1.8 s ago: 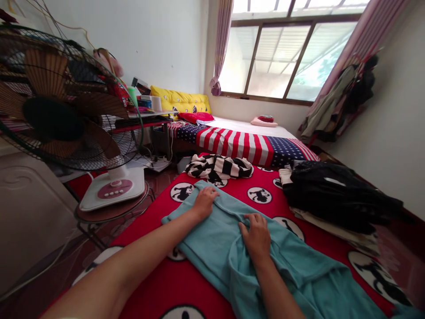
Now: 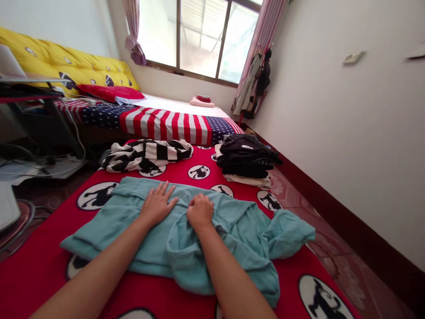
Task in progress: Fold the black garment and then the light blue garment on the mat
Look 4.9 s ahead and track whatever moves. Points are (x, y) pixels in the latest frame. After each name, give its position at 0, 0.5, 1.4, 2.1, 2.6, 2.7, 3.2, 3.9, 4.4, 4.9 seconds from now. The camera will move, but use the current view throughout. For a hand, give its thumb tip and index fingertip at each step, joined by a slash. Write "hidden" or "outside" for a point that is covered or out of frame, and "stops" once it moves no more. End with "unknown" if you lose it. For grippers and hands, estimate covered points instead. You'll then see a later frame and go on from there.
light blue hoodie: (193, 230) (197, 232) (201, 234) stops
left hand: (176, 198)/(175, 186) (169, 208)/(185, 205) (169, 207)/(181, 204) stops
right hand: (194, 206)/(191, 205) (214, 219)/(207, 214) (226, 217)/(222, 216) stops

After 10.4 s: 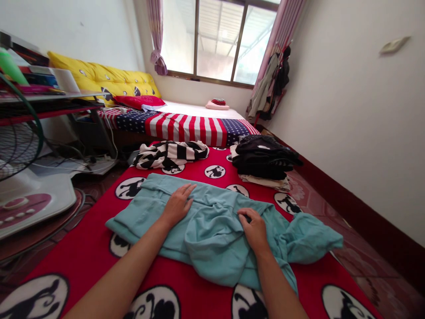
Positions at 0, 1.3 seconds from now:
left hand: (192, 199)/(197, 186) (208, 270)/(208, 257)

